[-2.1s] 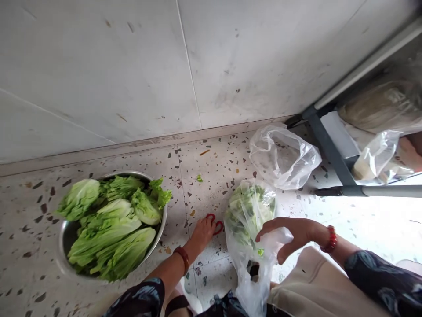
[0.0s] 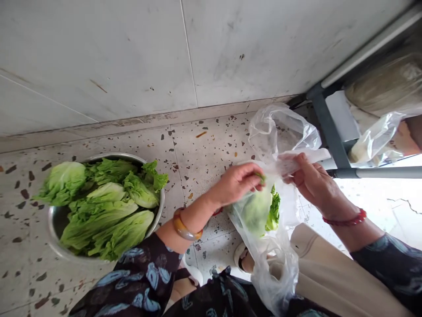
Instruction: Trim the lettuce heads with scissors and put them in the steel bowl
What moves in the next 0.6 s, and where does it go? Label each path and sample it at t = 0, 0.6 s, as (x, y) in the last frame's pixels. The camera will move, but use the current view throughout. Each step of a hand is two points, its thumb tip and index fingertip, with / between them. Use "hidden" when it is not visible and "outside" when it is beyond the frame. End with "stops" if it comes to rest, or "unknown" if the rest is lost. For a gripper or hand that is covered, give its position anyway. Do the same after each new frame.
left hand: (261, 182)/(263, 185) (256, 211)/(253, 213)
right hand: (296, 153)/(280, 161) (281, 158)/(266, 165)

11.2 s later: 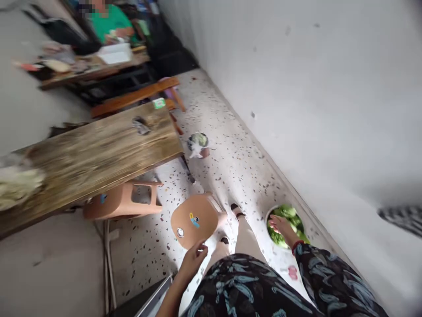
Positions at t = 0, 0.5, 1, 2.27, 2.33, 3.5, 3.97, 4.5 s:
empty translucent plastic bag: hidden outside outside outside outside hidden (312, 260) (317, 266)
left hand: (209, 249)/(208, 243) (254, 270)/(245, 254) outside (350, 293)/(342, 286) (346, 288)/(340, 282) unknown

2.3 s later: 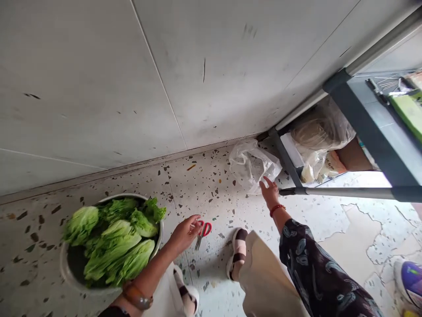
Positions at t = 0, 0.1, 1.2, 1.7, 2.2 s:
empty translucent plastic bag: (254, 165) (254, 165) hidden (210, 190) (215, 187)
right hand: (258, 182)/(261, 178) (258, 179)/(262, 176) (183, 229)/(182, 192) (198, 189)/(197, 180) (201, 205)/(200, 179)

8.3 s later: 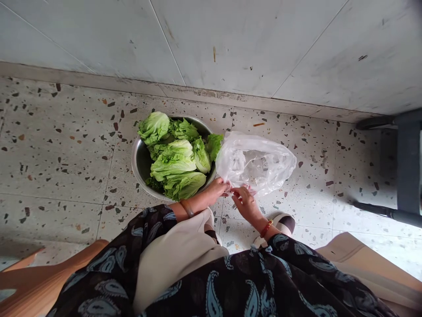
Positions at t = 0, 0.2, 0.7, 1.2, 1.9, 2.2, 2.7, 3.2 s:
left hand: (235, 185)/(229, 186) (234, 187)/(230, 184) (234, 190)/(231, 186) (234, 194)/(232, 185) (235, 193)/(230, 186) (237, 192)/(230, 185) unknown
right hand: (234, 196)/(231, 192) (239, 190)/(236, 187) (232, 191)/(233, 189) (232, 190)/(234, 189) (237, 207)/(238, 210) (234, 193)/(236, 196) (239, 229)/(248, 229) (250, 230)/(245, 229)

